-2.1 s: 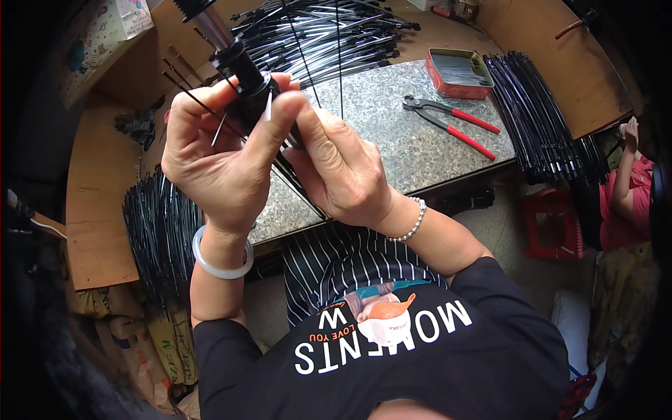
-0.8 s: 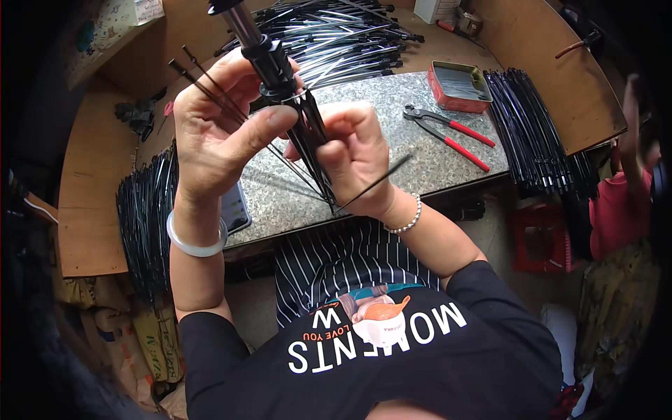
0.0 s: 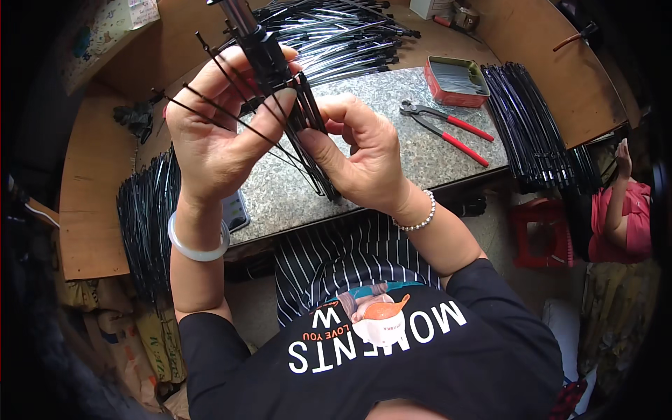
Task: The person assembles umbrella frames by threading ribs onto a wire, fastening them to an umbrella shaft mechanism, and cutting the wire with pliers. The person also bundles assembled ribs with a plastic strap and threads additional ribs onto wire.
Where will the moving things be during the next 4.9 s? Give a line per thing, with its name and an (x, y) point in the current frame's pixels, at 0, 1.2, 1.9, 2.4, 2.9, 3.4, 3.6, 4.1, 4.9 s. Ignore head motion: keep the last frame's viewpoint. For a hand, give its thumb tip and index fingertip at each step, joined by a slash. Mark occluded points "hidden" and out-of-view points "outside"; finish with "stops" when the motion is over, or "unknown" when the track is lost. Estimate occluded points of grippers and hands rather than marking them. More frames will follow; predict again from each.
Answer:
black folded umbrella frame: (289, 105) (275, 96) (275, 85) (261, 98) (248, 202) (255, 198) (268, 203) (286, 201) (280, 186)
red-handled cutting pliers: (441, 126) (441, 126) (441, 126) (441, 126) (441, 126) (441, 126) (479, 135) (464, 137) (426, 195)
left hand: (291, 97)/(278, 48) (281, 85)/(270, 39) (293, 88)/(278, 33) (291, 98)/(265, 43) (291, 175)/(307, 167) (290, 189)/(296, 186) (298, 188)/(300, 186) (316, 186)/(308, 181) (308, 165)/(317, 150)
right hand: (300, 139)/(301, 118) (298, 136)/(296, 120) (297, 132)/(298, 120) (300, 145)/(324, 107) (319, 242)/(343, 169) (405, 157)/(420, 150) (438, 145)/(453, 141) (432, 142)/(444, 135) (434, 218)/(427, 190)

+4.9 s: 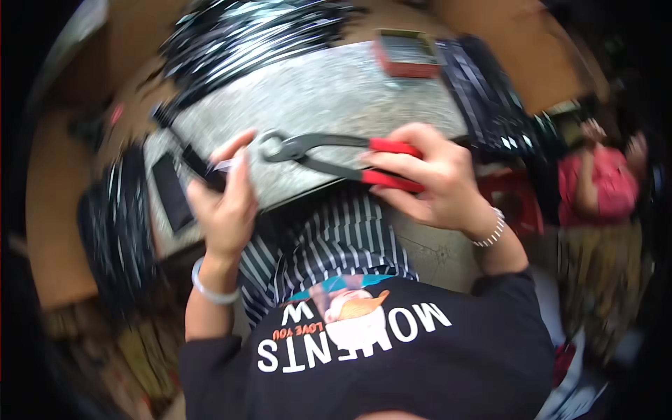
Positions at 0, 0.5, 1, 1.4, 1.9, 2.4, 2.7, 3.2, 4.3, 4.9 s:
black folded umbrella frame: (215, 178) (208, 182) (205, 196) (208, 198) (209, 195) (222, 197) (205, 206) (262, 167) hidden hidden
red-handled cutting pliers: (362, 161) (330, 154) (316, 197) (310, 185) (306, 186) (323, 177) (337, 126) (371, 106) stops
left hand: (242, 152)/(251, 135) (229, 153)/(236, 134) (228, 165)/(240, 139) (233, 171)/(244, 144) (233, 167)/(245, 144) (245, 174)/(246, 148) (206, 155)/(220, 118) (197, 124)/(207, 100) (307, 377)/(358, 288) (249, 275)/(250, 271)
right hand: (385, 192)/(373, 162) (359, 171)/(345, 146) (355, 258)/(350, 216) (340, 210)/(328, 168) (333, 212)/(296, 168) (349, 196)/(352, 173) (347, 148)/(350, 129) (311, 231)/(297, 199) (437, 106)/(442, 90) (462, 74)/(470, 70)

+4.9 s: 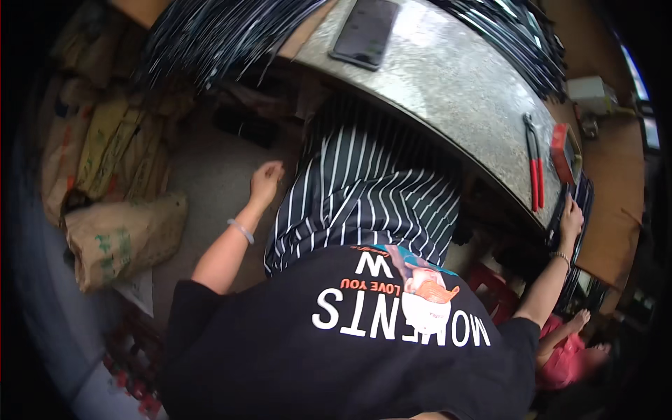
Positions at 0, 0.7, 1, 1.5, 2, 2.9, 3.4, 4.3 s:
left hand: (279, 167)/(282, 164) (270, 180)/(275, 178) (281, 177)/(284, 175) (292, 182)/(292, 183) (284, 129)/(279, 120) (346, 65)/(345, 55) (337, 75)/(335, 66) (287, 129)/(287, 118)
right hand: (567, 197)/(570, 199) (583, 199)/(580, 202) (581, 243)/(587, 239) (480, 126)/(486, 101) (397, 114)/(411, 74) (381, 142)/(403, 107) (380, 146)/(403, 109) (367, 132)/(380, 91)

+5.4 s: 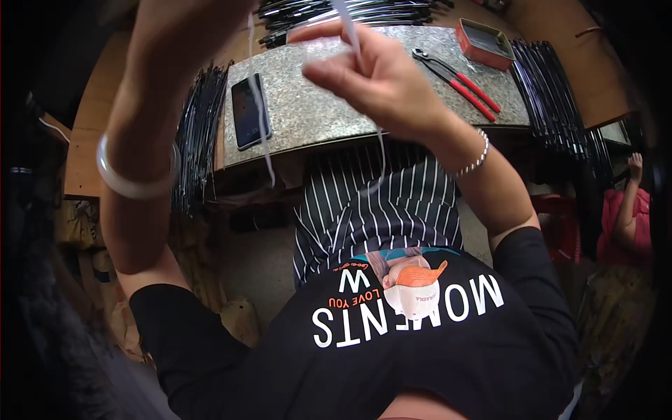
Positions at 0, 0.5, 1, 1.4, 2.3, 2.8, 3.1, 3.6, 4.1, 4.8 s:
bundle of assembled black umbrella frames: (548, 97) (548, 97) (548, 97) (548, 97) (543, 110) (499, 23) outside outside (347, 81) (350, 88)
white plastic strap: (349, 31) (410, 26) (481, 9) (594, 120) (564, 100) (519, 9) outside (330, 52) (369, 14) (333, 76)
right hand: (298, 75)/(281, 63) (398, 23)/(385, 44) (452, 204)/(437, 205) (599, 109)/(583, 91) (563, 98)/(549, 107) (536, 10)/(509, 24) outside outside/(325, 6) (352, 11)/(358, 41) (336, 67)/(324, 47)

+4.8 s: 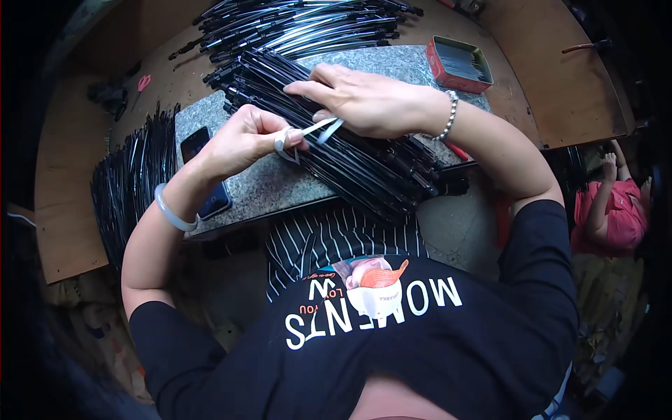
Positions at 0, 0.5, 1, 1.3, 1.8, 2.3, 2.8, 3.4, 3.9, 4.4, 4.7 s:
bundle of assembled black umbrella frames: (331, 136) (331, 132) (345, 139) (348, 129) (358, 123) (366, 126) (367, 128) (369, 130) (367, 131) stops
white plastic strap: (315, 130) (315, 110) (327, 108) (349, 111) (374, 105) (388, 108) (394, 107) (393, 108) (391, 108) (385, 110) (384, 109)
left hand: (305, 134)/(303, 147) (334, 54)/(301, 69) (317, 160)/(330, 109) (323, 150)/(325, 107) (227, 185)/(212, 150) (204, 199)/(174, 166) (213, 189)/(191, 152) (208, 209)/(184, 172) (225, 210)/(203, 171) (199, 203)/(176, 164) (223, 201)/(190, 157)
right hand: (316, 116)/(302, 91) (332, 80)/(310, 79) (281, 42)/(323, 81) (360, 43)/(397, 77) (400, 29)/(430, 68) (433, 28)/(459, 70) (437, 27)/(464, 69) (439, 30)/(465, 71) (437, 31)/(460, 73) (431, 33)/(456, 76) (429, 36)/(455, 79)

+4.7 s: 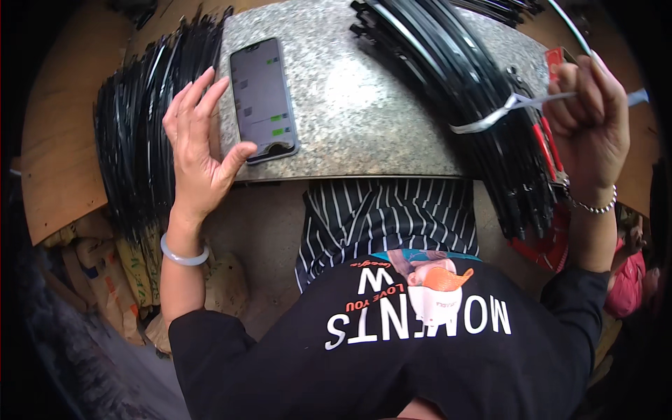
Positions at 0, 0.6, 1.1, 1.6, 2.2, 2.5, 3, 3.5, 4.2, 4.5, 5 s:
bundle of assembled black umbrella frames: (472, 105) (469, 111) (493, 124) (471, 132) (468, 106) (480, 104) (483, 102) (482, 104) (482, 105) (474, 102) (470, 100)
white plastic strap: (514, 102) (523, 110) (501, 98) (484, 101) (476, 71) (491, 71) (491, 71) (483, 77) (479, 82) (467, 66) (465, 82)
left hand: (268, 144)/(231, 78) (435, 159)/(460, 92) (502, 78)/(502, 78) (519, 69)/(521, 71) (468, 63)/(460, 48) (492, 80)/(476, 72) (478, 43)/(475, 49) (451, 0)/(456, 21) (505, 20)/(501, 45) outside/(469, 8) (469, 58)/(485, 54)
right hand: (596, 65)/(598, 119) (553, 38)/(570, 111) (578, 65)/(542, 36) (499, 28)/(498, 74) (522, 38)/(515, 82) (535, 34)/(527, 75) (525, 43)/(516, 81) (524, 34)/(530, 81) (525, 51)/(484, 41) (463, 67)/(453, 45) (474, 81)/(473, 78)

